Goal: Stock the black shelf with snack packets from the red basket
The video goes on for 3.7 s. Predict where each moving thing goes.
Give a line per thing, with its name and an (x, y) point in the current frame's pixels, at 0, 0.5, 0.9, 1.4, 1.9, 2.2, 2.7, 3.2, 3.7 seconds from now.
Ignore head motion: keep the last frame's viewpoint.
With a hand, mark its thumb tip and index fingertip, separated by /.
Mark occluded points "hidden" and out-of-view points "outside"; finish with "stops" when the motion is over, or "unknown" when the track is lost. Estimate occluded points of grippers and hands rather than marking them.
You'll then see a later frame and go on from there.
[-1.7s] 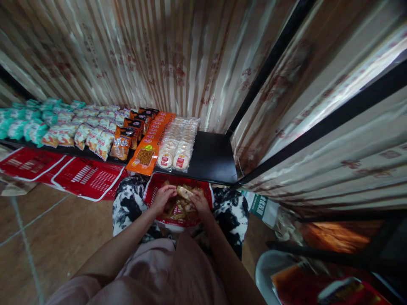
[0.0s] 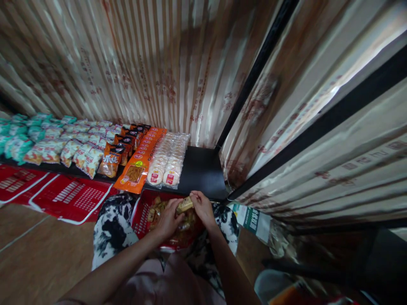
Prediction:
small yellow snack packet with red label: (185, 205) (186, 198) (188, 188) (190, 185) (190, 191) (193, 186) (195, 176) (197, 168) (200, 168)
left hand: (181, 215)/(184, 201) (187, 204)/(188, 199) (189, 194)/(189, 193) (190, 188)/(190, 188) (191, 185)/(191, 191) (192, 180)/(190, 189) (196, 174)/(193, 178) (195, 171)/(194, 169) (197, 170)/(197, 167)
right hand: (191, 194)/(190, 194) (191, 185)/(190, 187) (192, 187)/(192, 183) (193, 187)/(194, 181) (193, 189)/(187, 182) (193, 192)/(189, 180) (195, 181)/(195, 173) (198, 176)/(198, 168) (201, 177)/(202, 169)

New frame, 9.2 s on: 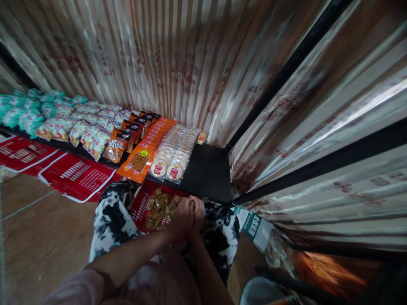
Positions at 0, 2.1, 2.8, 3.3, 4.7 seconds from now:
small yellow snack packet with red label: hidden (179, 213) (183, 211) (184, 211) (190, 205)
left hand: (190, 204)/(194, 204) (172, 210)/(175, 206) (177, 206)/(177, 200) (179, 205)/(181, 198) (184, 201)/(185, 194)

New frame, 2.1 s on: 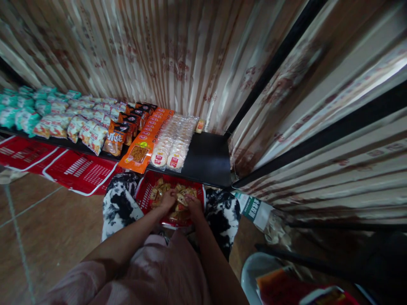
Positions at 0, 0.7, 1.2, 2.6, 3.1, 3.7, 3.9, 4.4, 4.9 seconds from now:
small yellow snack packet with red label: (182, 199) (185, 197) (187, 197) (191, 190) (194, 191) (198, 189) (198, 189) (199, 186) (199, 179)
left hand: (175, 197)/(178, 194) (179, 193)/(179, 188) (181, 192)/(183, 185) (186, 187)/(186, 181) (187, 187)/(187, 183) (190, 192)/(190, 182) (194, 194)/(193, 186) (195, 194)/(195, 185) (199, 187)/(195, 180)

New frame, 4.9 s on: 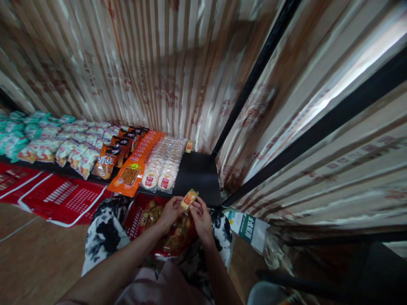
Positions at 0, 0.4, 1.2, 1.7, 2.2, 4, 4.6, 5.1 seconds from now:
small yellow snack packet with red label: (189, 200) (191, 198) (193, 192) (194, 184) (195, 178) (198, 153) (198, 150) (197, 148)
left hand: (188, 208)/(185, 201) (190, 207)/(187, 200) (185, 199)/(190, 194) (187, 191)/(192, 187) (192, 184)/(195, 181) (197, 160)/(199, 158) unknown
right hand: (191, 205)/(196, 197) (193, 203)/(196, 195) (194, 197)/(197, 189) (195, 189)/(197, 182) (197, 182)/(199, 176) (199, 160)/(200, 157) (197, 156)/(199, 153) (196, 155)/(198, 151)

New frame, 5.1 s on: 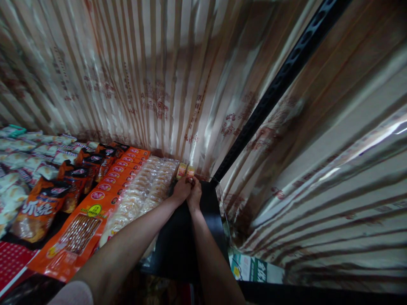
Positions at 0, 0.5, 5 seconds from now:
left hand: (189, 184)/(194, 181) (188, 185)/(191, 178) outside
right hand: (189, 184)/(191, 177) (189, 185)/(189, 177) (158, 301)/(151, 301)

